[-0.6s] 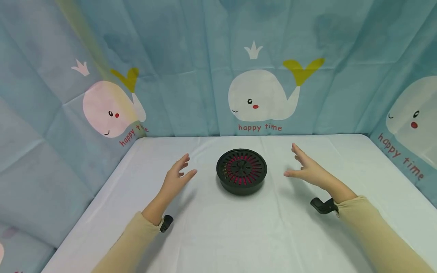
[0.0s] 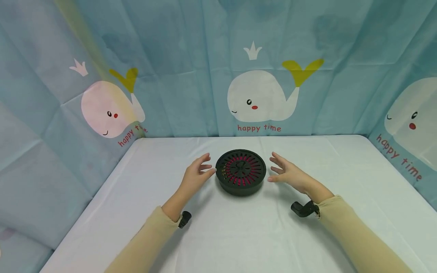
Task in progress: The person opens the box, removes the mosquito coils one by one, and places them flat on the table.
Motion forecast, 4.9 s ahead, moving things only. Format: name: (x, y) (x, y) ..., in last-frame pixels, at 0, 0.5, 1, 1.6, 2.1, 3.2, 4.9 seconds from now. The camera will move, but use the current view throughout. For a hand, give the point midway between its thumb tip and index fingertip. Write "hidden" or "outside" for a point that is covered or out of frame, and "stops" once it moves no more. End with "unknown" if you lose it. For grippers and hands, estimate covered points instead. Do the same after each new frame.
left hand: (208, 162) (221, 162) (232, 162) (234, 160) stops
right hand: (267, 165) (260, 169) (255, 173) (256, 173) unknown

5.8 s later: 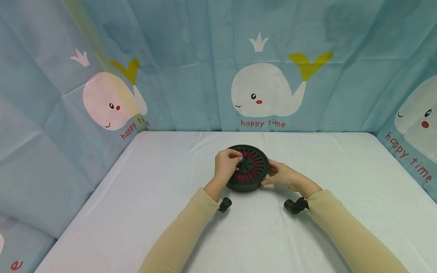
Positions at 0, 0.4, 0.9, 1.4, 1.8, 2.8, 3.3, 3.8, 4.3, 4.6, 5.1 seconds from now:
black slotted round lid: (245, 163) (245, 163) (245, 163) (245, 163) (245, 163) (246, 163) (245, 163) (245, 163) (241, 160) (235, 156) (223, 157)
left hand: (239, 157) (238, 157) (238, 157) (239, 157) (239, 157) (239, 156) (240, 159) (240, 157) (235, 152) (229, 149) (216, 149)

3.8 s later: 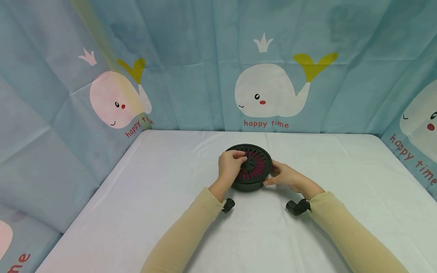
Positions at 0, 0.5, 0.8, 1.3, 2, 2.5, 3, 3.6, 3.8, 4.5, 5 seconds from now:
black slotted round lid: (248, 163) (244, 159) (238, 156) (226, 156) (208, 156) (197, 158) (190, 161) (187, 164) (187, 164) (186, 167) (186, 169)
left hand: (243, 156) (237, 151) (232, 149) (219, 149) (200, 149) (188, 151) (181, 155) (178, 158) (177, 158) (177, 162) (173, 161)

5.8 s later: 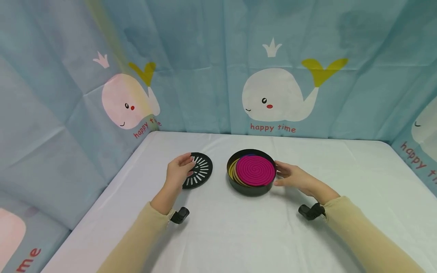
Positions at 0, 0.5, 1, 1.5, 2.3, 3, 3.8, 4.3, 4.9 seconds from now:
magenta mosquito coil: (255, 171) (255, 171) (255, 171) (255, 171) (254, 172) (253, 172) (253, 169) (256, 166) (277, 147)
left hand: (187, 158) (211, 163) (226, 167) stops
right hand: (270, 172) (271, 156) (260, 150) (256, 151) (253, 152) (254, 154) (253, 158) (260, 154) (288, 138)

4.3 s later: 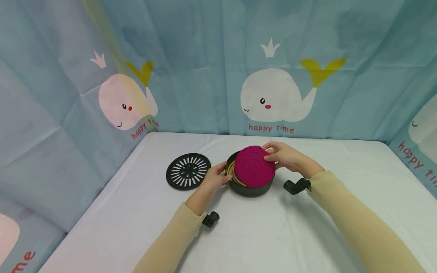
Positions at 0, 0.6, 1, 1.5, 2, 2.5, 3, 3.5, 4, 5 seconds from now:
magenta mosquito coil: (255, 167) (276, 147) (288, 142) (295, 146) (298, 150) (298, 152) (295, 153) (293, 155) stops
right hand: (259, 155) (286, 138) (300, 136) (309, 142) (311, 148) (312, 150) (309, 150) (310, 151) stops

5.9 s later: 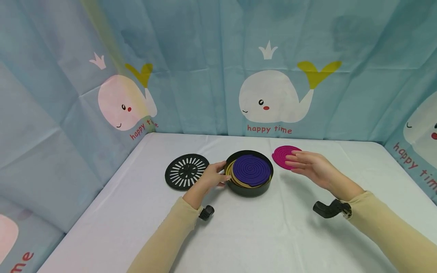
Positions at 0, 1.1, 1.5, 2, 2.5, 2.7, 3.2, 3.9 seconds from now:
right hand: (291, 153) (257, 155) (255, 155) (254, 156) (254, 156) (255, 155) (255, 157) (252, 154)

